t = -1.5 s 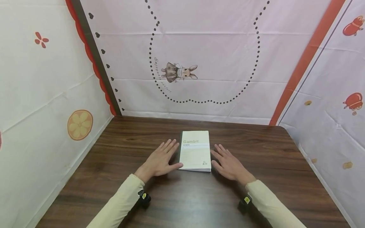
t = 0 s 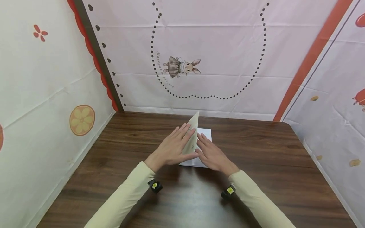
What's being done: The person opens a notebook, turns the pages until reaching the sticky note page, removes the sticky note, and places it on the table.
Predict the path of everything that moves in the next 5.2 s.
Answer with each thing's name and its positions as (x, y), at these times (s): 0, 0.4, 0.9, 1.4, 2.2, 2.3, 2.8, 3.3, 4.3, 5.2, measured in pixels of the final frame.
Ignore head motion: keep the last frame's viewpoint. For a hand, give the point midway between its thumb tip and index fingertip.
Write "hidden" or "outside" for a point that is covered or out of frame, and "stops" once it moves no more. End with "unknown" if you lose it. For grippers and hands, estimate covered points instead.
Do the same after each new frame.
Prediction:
cream-covered notebook: (195, 144) (192, 144) (191, 145) (187, 144) (182, 144) stops
left hand: (194, 142) (191, 139) (177, 137) unknown

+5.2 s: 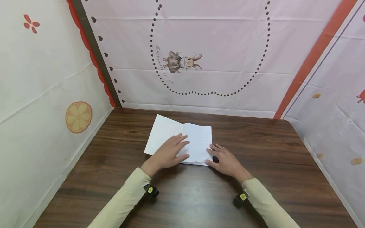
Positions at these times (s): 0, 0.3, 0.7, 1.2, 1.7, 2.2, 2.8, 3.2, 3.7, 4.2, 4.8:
left hand: (186, 149) (196, 157) (199, 157) (195, 152) (190, 143) (176, 140) (161, 145) (157, 146) (154, 148) (154, 153) unknown

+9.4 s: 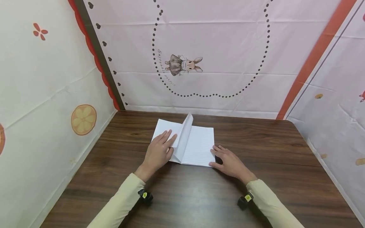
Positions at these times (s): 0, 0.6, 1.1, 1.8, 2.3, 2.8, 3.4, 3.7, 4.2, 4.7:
left hand: (172, 141) (154, 144) (151, 149) (157, 154) (154, 155) unknown

